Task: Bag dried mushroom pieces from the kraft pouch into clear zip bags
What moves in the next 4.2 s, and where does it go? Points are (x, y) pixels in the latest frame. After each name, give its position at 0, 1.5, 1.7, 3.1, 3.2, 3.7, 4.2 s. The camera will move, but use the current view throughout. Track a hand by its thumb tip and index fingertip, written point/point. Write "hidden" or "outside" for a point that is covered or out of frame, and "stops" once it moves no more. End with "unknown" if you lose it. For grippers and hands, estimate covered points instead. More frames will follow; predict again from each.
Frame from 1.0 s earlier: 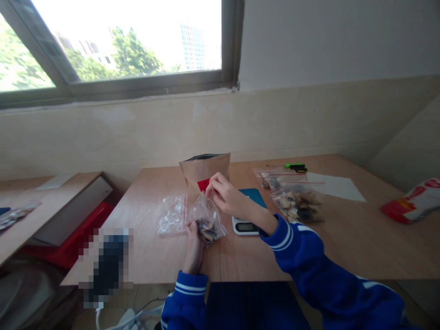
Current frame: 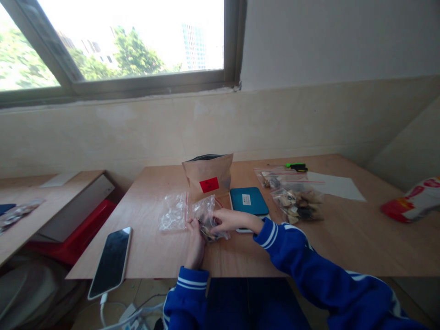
small dark mushroom piece: hidden hidden hidden (211, 201) (214, 168) hidden hidden
right hand: (213, 233)/(208, 228) (212, 162)/(206, 162) (207, 165)/(211, 171) (214, 201)/(212, 200) (217, 170)/(215, 169) (213, 165)/(212, 169) (213, 207)/(208, 205)

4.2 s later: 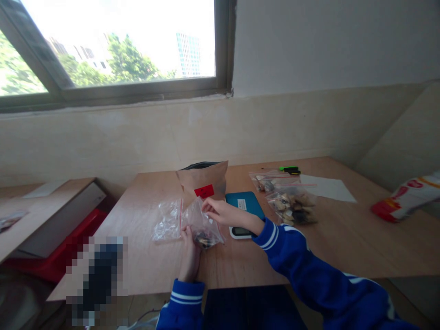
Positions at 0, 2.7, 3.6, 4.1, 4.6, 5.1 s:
left hand: (191, 224)/(192, 226) (184, 231)/(195, 227) unknown
right hand: (207, 214)/(203, 212) (207, 199)/(208, 192) (207, 188)/(200, 191) unknown

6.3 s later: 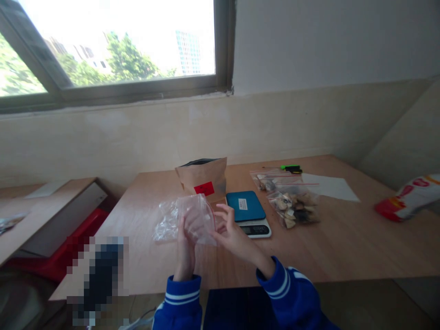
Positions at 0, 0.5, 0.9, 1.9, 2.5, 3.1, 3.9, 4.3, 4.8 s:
clear zip bag with red seal: (197, 219) (174, 214) (166, 220) stops
clear zip bag of dried mushrooms: (294, 207) (294, 207) (294, 207) (291, 208) (294, 210) (238, 256) (215, 244) (212, 244) (221, 225)
left hand: (184, 216)/(192, 208) (157, 213)/(164, 213) (163, 214)/(157, 205) (231, 271)/(225, 245) (193, 248)/(190, 241) (206, 227)/(217, 242) (217, 236)/(216, 249) (217, 238)/(216, 253) (202, 237)/(214, 248)
right hand: (210, 232)/(216, 209) (246, 219)/(242, 216) (284, 205)/(293, 195) (288, 208)/(296, 199) (299, 201)/(298, 204) (240, 250)/(235, 257) (216, 250)/(216, 247) (221, 245)/(217, 254) (241, 202)/(236, 206)

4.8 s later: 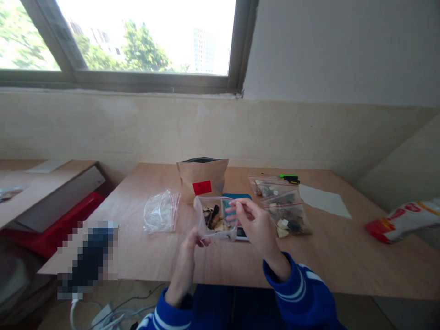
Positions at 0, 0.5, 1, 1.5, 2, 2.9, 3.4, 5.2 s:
clear zip bag of dried mushrooms: (216, 219) (192, 227) (191, 229) stops
kraft pouch with red label: (203, 179) (203, 179) (203, 179) (203, 179) (203, 179) (197, 186) (202, 178) (202, 178)
brown dried mushroom pieces: hidden hidden hidden (199, 211) (209, 147) hidden hidden hidden
left hand: (194, 230)/(205, 244) (181, 217)/(189, 211) (179, 218)/(188, 214) (180, 217)/(188, 216) stops
right hand: (237, 202)/(232, 206) (208, 218)/(205, 213) (196, 230)/(188, 226) (200, 219)/(196, 210) (213, 151)/(209, 145) (207, 181)/(204, 179) (203, 204)/(196, 207) (179, 232)/(180, 227)

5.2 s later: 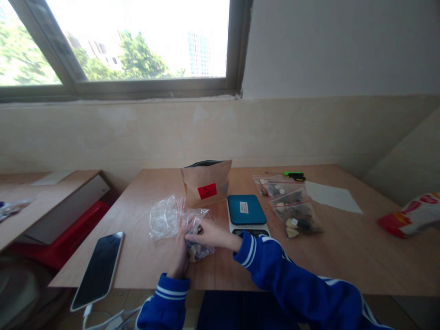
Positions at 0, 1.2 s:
right hand: (187, 237)/(188, 233) (216, 220)/(209, 215)

